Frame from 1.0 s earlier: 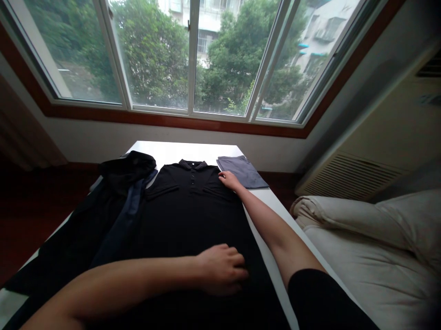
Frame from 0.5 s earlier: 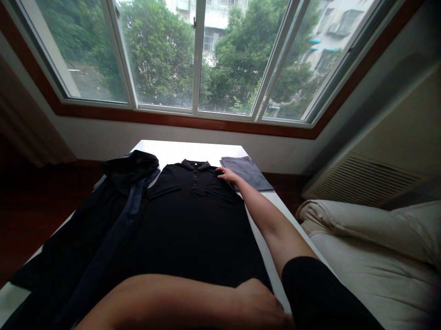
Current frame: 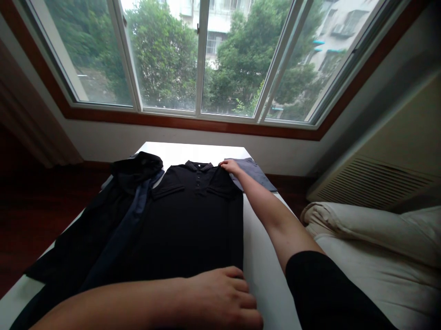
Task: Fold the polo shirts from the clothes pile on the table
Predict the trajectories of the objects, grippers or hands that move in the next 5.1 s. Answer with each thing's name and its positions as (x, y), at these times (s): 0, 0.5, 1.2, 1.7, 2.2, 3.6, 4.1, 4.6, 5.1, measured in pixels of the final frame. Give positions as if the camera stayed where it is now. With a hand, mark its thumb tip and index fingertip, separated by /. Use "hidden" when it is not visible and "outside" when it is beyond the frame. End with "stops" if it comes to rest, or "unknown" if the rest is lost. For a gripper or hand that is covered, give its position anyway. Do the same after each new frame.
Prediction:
black polo shirt: (193, 231) (182, 229) (184, 227) (196, 230) (194, 234) (210, 227) (211, 228) (210, 232) (210, 231)
left hand: outside/(249, 327) outside outside/(247, 306) outside/(267, 318) (185, 193)/(188, 194) (194, 166)/(193, 163) (195, 171)/(196, 172) (206, 190)/(205, 183) (207, 196)/(206, 187)
right hand: (222, 168)/(220, 167) (201, 168)/(200, 164) (199, 176)/(202, 170) (211, 176)/(213, 171) (185, 206)/(185, 207) outside/(193, 329) outside outside outside

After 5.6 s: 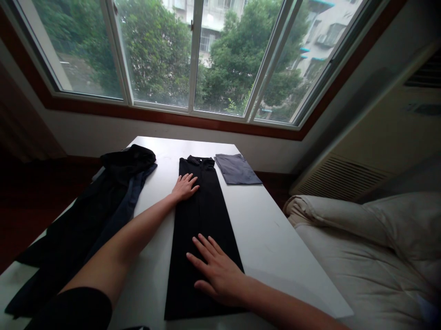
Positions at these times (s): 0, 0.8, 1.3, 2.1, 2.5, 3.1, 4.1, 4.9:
left hand: (199, 186)/(198, 178) (208, 196)/(209, 185) (204, 190)/(207, 184) (200, 191)/(197, 180) (200, 191)/(198, 181) (193, 186)/(192, 178) (195, 190)/(192, 178) (200, 192)/(201, 179)
right hand: (195, 291)/(187, 256) (197, 295)/(183, 268) (200, 236)/(193, 223) (194, 307)/(173, 272) (192, 302)/(173, 273) (194, 258)/(185, 234) (199, 235)/(191, 220) (196, 243)/(201, 242)

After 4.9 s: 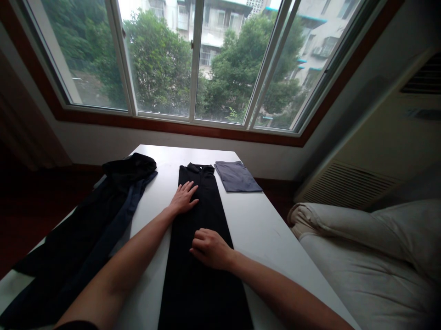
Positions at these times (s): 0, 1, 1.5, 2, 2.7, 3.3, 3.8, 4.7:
left hand: (198, 200)/(199, 187) (200, 203)/(203, 194) (199, 203)/(202, 194) (198, 199)/(195, 194) (196, 198)/(195, 200) (198, 201)/(197, 200) stops
right hand: (191, 252)/(197, 251) (190, 253)/(195, 253) (189, 255)/(197, 255) (192, 248)/(198, 249) (196, 251)/(191, 251) (195, 268)/(203, 267) (196, 245)/(195, 234) (194, 271)/(193, 264)

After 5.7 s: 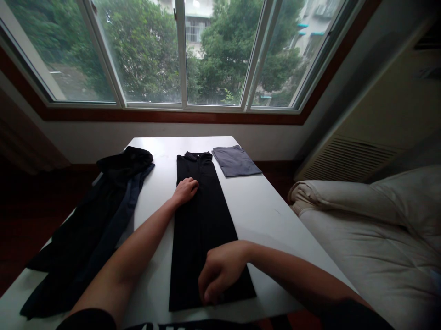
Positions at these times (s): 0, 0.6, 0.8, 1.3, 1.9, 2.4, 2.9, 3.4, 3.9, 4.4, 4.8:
black polo shirt: (203, 211) (203, 213) (202, 215) (200, 222) (199, 221) (189, 281) (203, 261) (198, 215) stops
left hand: (197, 188)/(198, 188) (204, 239)/(212, 222) (198, 312)/(220, 278) (152, 297)/(183, 286) (171, 292)/(195, 294) outside (164, 212)/(173, 216) (175, 190)/(171, 184) (172, 185)/(174, 181) (176, 200)/(179, 193) (188, 197)/(189, 188)
right hand: (209, 305)/(211, 309) (216, 282)/(215, 286) (243, 263)/(237, 270) (253, 283)/(235, 266) (258, 283)/(228, 276) outside (247, 230)/(244, 224) (213, 182)/(213, 185) (213, 181)/(213, 181) (214, 183)/(212, 182) (202, 186)/(199, 183)

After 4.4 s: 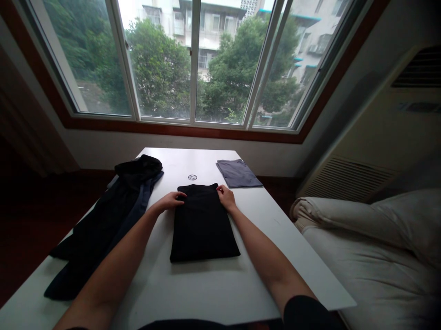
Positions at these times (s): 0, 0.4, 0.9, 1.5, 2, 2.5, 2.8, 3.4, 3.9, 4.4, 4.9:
black polo shirt: (202, 220) (202, 221) (201, 220) (203, 220) (200, 219) (200, 218) (194, 211) (193, 210) (193, 210) (191, 209) (196, 204)
left hand: (185, 204)/(187, 198) (195, 202)/(197, 194) (191, 201)/(187, 191) (203, 214)/(201, 201) (189, 201)/(187, 192) (211, 218)/(209, 204) (196, 202)/(197, 194) (186, 199)/(182, 191) (191, 203)/(188, 194) (183, 200)/(182, 192) (195, 206)/(196, 200)
right hand: (219, 191)/(217, 191) (209, 193)/(205, 190) (210, 196)/(213, 188) (209, 197)/(209, 189) (201, 202)/(203, 192) (214, 195)/(213, 188) (204, 199)/(202, 191) (208, 199)/(211, 190) (205, 201)/(208, 192) (186, 216)/(189, 203) (206, 198)/(206, 192)

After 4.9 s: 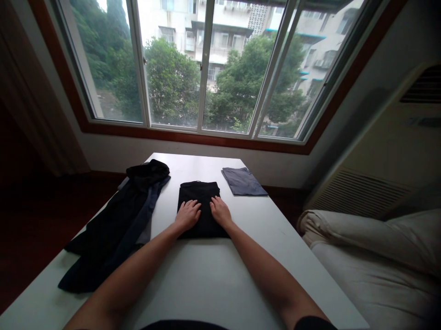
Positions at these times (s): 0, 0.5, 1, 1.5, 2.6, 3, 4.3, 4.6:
black polo shirt: (202, 209) (197, 207) (203, 204) (200, 196) (204, 191) (203, 191) (200, 214) (199, 214)
left hand: (200, 211)/(202, 205) (188, 203)/(190, 200) (212, 227)/(216, 216) (199, 214)/(206, 206) (196, 208)/(199, 206) (187, 206)/(196, 202) (196, 210)/(198, 201) (196, 209)/(197, 200)
right hand: (212, 203)/(211, 198) (194, 216)/(199, 203) (216, 203)/(213, 200) (214, 203)/(210, 199) (206, 210)/(200, 202) (219, 208)/(210, 200) (208, 208)/(209, 198) (207, 208)/(206, 197)

